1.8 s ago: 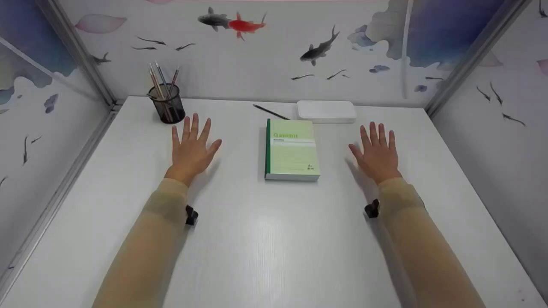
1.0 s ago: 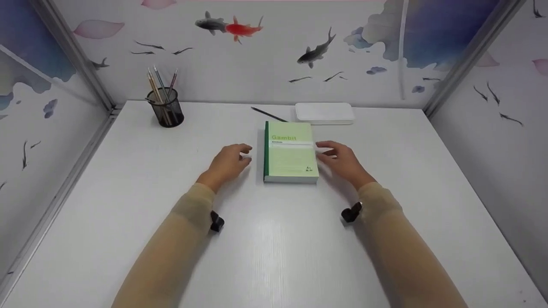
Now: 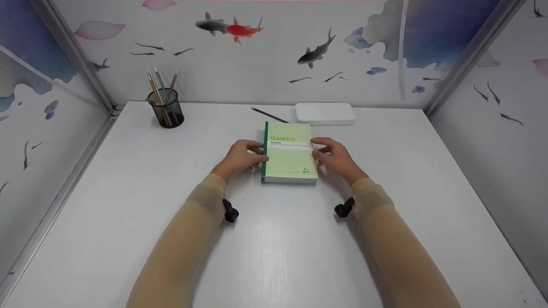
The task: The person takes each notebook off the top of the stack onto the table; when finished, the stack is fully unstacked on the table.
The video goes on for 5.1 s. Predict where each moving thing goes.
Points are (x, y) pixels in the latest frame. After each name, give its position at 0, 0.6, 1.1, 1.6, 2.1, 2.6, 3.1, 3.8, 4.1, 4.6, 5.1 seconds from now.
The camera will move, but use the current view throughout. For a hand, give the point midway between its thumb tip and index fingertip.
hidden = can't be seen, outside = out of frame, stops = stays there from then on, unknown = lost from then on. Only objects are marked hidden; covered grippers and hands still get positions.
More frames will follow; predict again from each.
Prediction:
green Gambit notebook: (289, 150) (284, 151) (281, 152) (267, 153) (235, 151) (192, 153) (180, 157) (176, 160) stops
left hand: (270, 153) (266, 153) (262, 154) (247, 155) (214, 156) (172, 157) (162, 163) (158, 166) (158, 167) (157, 167) (198, 158)

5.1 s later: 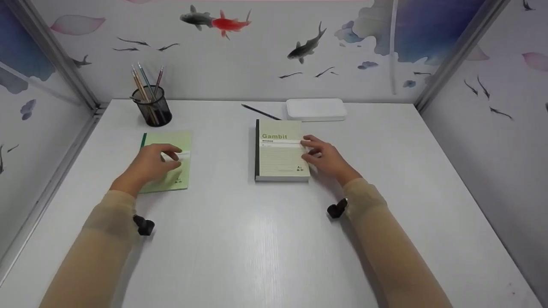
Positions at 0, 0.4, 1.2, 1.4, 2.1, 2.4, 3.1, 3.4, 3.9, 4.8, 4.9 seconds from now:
beige Gambit notebook: (282, 147) (282, 147) (282, 148) (282, 148) (277, 149) (277, 150) (271, 149) (261, 148) (236, 147) (222, 154) (222, 155)
left hand: (187, 158) (230, 161) (263, 156) (263, 157) (257, 157) (256, 157) (250, 158) (240, 157) (216, 156) (203, 166) (203, 168)

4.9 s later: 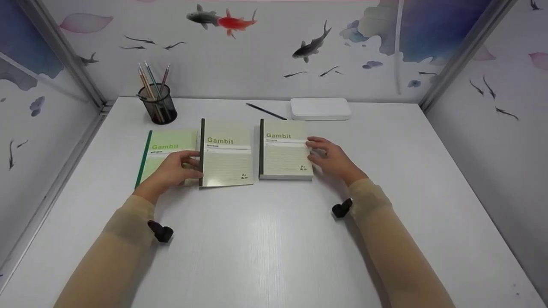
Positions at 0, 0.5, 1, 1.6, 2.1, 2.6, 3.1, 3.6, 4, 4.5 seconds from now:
beige Gambit notebook: (286, 146) (286, 146) (286, 146) (286, 146) (286, 146) (286, 147) (289, 148) (292, 150) (296, 149) (314, 152)
left hand: (207, 165) (208, 166) (210, 171) (234, 162) (263, 156) (265, 156) (268, 158) stops
right hand: (310, 151) (310, 150) (310, 151) (310, 151) (310, 152) (311, 143) (312, 147) (317, 149) (323, 149) (340, 151)

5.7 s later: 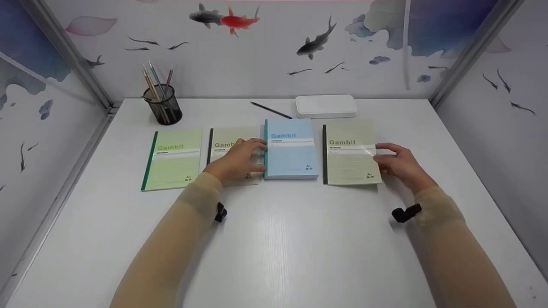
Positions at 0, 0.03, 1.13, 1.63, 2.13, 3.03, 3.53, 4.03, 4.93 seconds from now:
right hand: (377, 152) (376, 152) (372, 157) (338, 153) (319, 146) (315, 148) (316, 148) (319, 145) (326, 148)

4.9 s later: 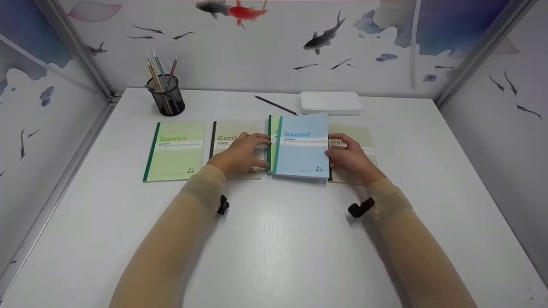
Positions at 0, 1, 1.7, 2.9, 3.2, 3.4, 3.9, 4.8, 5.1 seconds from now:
blue Gambit notebook: (301, 145) (352, 148) (398, 151) (409, 159) stops
right hand: (330, 145) (380, 149) (423, 153) (433, 160) (430, 163) (428, 163) (391, 156) (324, 144) (318, 140)

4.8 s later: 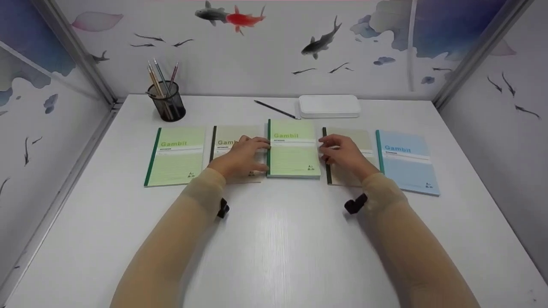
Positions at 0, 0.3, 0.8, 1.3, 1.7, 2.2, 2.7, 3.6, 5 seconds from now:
green Gambit notebook: (293, 147) (293, 147) (293, 147) (293, 146) (298, 148) (303, 152) (311, 171) (304, 214) (302, 222)
right hand: (323, 147) (317, 143) (317, 144) (318, 144) (323, 143) (331, 147) (338, 163) (330, 202) (329, 213)

